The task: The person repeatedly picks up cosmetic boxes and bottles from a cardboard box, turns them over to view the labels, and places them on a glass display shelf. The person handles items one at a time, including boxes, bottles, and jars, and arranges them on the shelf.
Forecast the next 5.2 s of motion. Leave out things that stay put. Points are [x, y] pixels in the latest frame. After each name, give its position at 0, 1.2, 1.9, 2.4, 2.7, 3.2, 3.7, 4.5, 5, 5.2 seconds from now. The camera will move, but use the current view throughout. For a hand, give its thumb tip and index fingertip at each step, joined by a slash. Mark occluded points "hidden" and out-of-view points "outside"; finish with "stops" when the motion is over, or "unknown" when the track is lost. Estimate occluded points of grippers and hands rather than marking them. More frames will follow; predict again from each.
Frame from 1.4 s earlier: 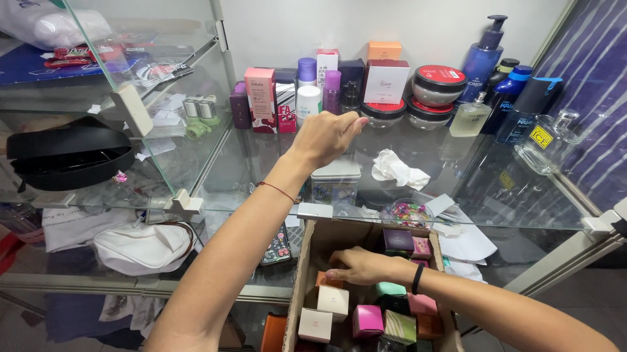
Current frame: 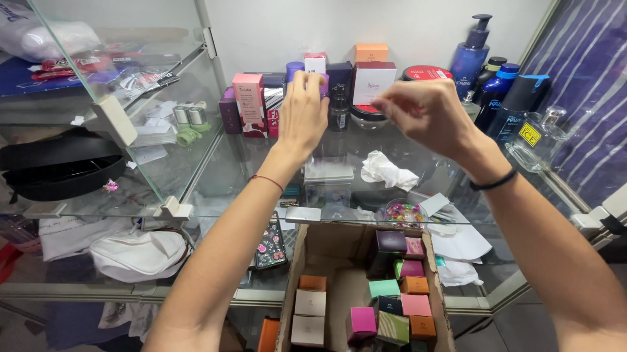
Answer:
small clear bottle with black cap: [339, 109] [355, 123] [358, 135] [364, 110] [363, 112] [366, 106] [363, 108] [365, 121] stops
left hand: [322, 98]/[322, 85] [364, 111]/[359, 101] [367, 109]/[368, 98] [362, 142]/[352, 106] [357, 140]/[351, 108] [349, 104]/[348, 95] [356, 123]/[350, 105] [366, 160]/[366, 128] stops
right hand: [376, 106]/[379, 114] [372, 111]/[363, 104] [361, 128]/[368, 88] [374, 97]/[372, 88] [379, 91]/[374, 91] [376, 99]/[374, 83] [374, 98]/[376, 88] [372, 107]/[371, 91] stops

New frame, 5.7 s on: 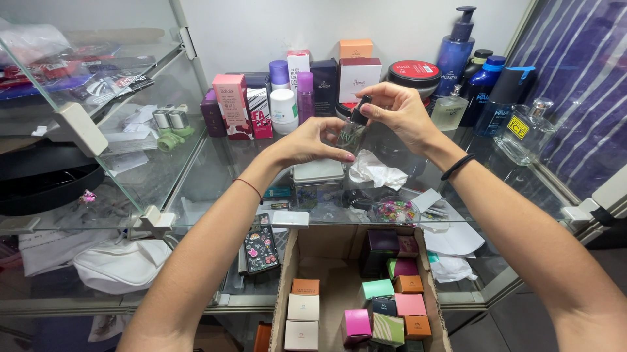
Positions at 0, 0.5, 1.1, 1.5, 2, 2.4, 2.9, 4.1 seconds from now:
small clear bottle with black cap: [354, 125] [355, 126] [354, 125] [354, 125] [353, 124] [367, 112] [358, 292] [308, 274]
left hand: [353, 163]/[355, 137] [353, 161]/[353, 120] [352, 161]/[350, 124] [352, 161]/[348, 123] [354, 160]/[349, 123] [351, 157]/[348, 127] [350, 146]/[345, 130] [307, 107]/[311, 75]
right hand: [358, 106]/[356, 91] [359, 106]/[357, 92] [363, 100]/[357, 93] [363, 100]/[355, 94] [362, 100]/[354, 93] [380, 90]/[371, 78] [360, 295]/[354, 288] [329, 295]/[324, 280]

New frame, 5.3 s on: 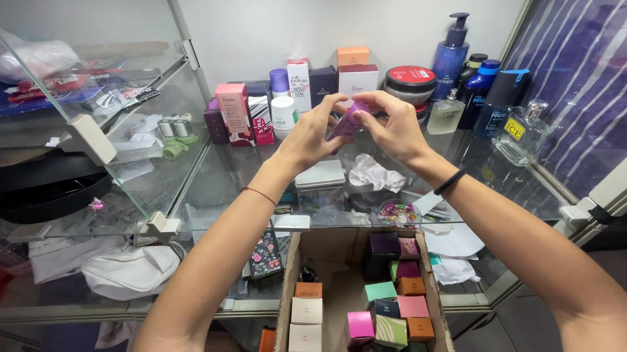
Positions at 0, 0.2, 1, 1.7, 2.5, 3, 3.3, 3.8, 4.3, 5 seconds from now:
slim purple spray bottle: [348, 122] [348, 121] [363, 111] [357, 116] [357, 108] [356, 105] [358, 106] [379, 166] [338, 269] [309, 259]
left hand: [355, 140]/[350, 97] [350, 149]/[346, 113] [358, 145]/[356, 121] [355, 155]/[343, 122] [355, 135]/[345, 105] [344, 116]/[346, 108] [337, 107]/[349, 112] [333, 107]/[346, 127] [332, 107]/[343, 124] [320, 98]/[328, 119]
right hand: [356, 112]/[353, 95] [365, 101]/[357, 86] [386, 86]/[374, 71] [375, 92]/[368, 75] [380, 83]/[380, 79] [374, 88]/[377, 73] [375, 87]/[377, 74] [407, 169]/[406, 133] [341, 265]/[335, 258] [330, 252]/[303, 252]

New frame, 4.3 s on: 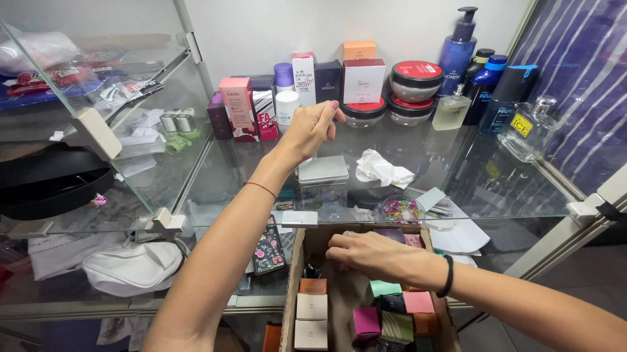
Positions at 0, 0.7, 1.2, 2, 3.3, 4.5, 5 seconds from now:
slim purple spray bottle: [341, 266] [310, 255] [306, 250] stops
white roll-on deodorant with green label: [287, 109] [287, 109] [300, 108] [318, 106] [344, 116] [348, 115] [353, 115]
crumpled white tissue: [383, 170] [383, 170] [383, 170] [408, 147] [410, 160] stops
left hand: [334, 102]/[346, 119] [323, 93]/[330, 114] [302, 106]/[298, 91] [328, 117]/[318, 84] [347, 143]/[334, 106] [346, 113]/[342, 107] [351, 129]/[344, 110]
right hand: [343, 262]/[336, 255] [331, 248]/[303, 248] [342, 268]/[331, 258] [368, 168]/[363, 162] [360, 125]/[353, 94] [358, 121]/[353, 91] [358, 108]/[359, 102]

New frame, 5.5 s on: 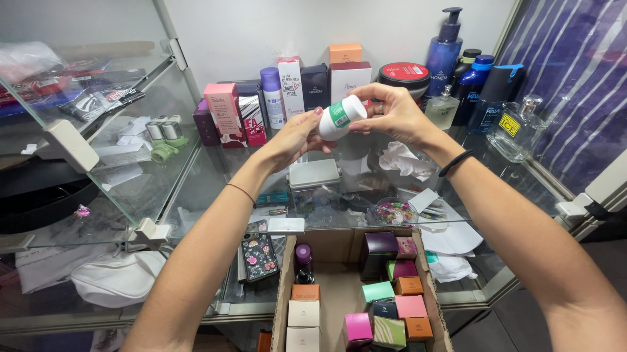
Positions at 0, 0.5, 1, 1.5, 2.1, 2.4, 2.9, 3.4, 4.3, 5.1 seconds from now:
white roll-on deodorant with green label: [341, 116] [342, 120] [342, 114] [335, 274] [321, 270] [321, 269] [320, 264] stops
magenta carton with black and white stripes: [252, 121] [252, 121] [252, 121] [252, 121] [252, 121] [252, 121] [252, 121] [252, 121] hidden [319, 118]
left hand: [322, 109]/[336, 117] [327, 117]/[332, 116] [310, 99]/[315, 108] [324, 116]/[319, 137] [324, 115]/[324, 136] [324, 114]/[320, 135] [306, 103]/[294, 116] [262, 116]/[256, 94] [264, 122]/[272, 98] [326, 99]/[315, 88]
right hand: [348, 130]/[348, 96] [345, 134]/[346, 99] [342, 131]/[348, 91] [344, 292]/[328, 268] [337, 271]/[321, 257] [335, 270]/[321, 257] [327, 289]/[329, 282] [325, 119]/[330, 114] [337, 118]/[333, 111] [327, 117]/[324, 89]

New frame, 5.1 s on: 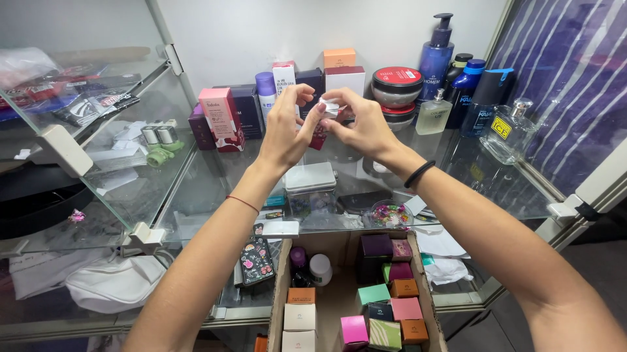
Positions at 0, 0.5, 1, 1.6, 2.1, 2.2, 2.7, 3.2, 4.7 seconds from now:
magenta carton with black and white stripes: [319, 124] [330, 102] [332, 102] [327, 98] [321, 100] [322, 100] [321, 98] [321, 99] [362, 268]
left hand: [325, 104]/[314, 93] [325, 112]/[316, 97] [319, 108]/[318, 98] [322, 113]/[316, 92] [296, 93]/[306, 102] [292, 92]/[304, 107] [298, 92]/[307, 105] [295, 91]/[307, 109] [306, 94]/[332, 126]
right hand: [326, 122]/[323, 94] [351, 78]/[343, 78] [353, 80]/[344, 82] [352, 85]/[351, 67] [332, 105]/[335, 75] [334, 103]/[336, 78] [345, 85]/[335, 78] [346, 85]/[336, 78] [378, 273]/[355, 273]

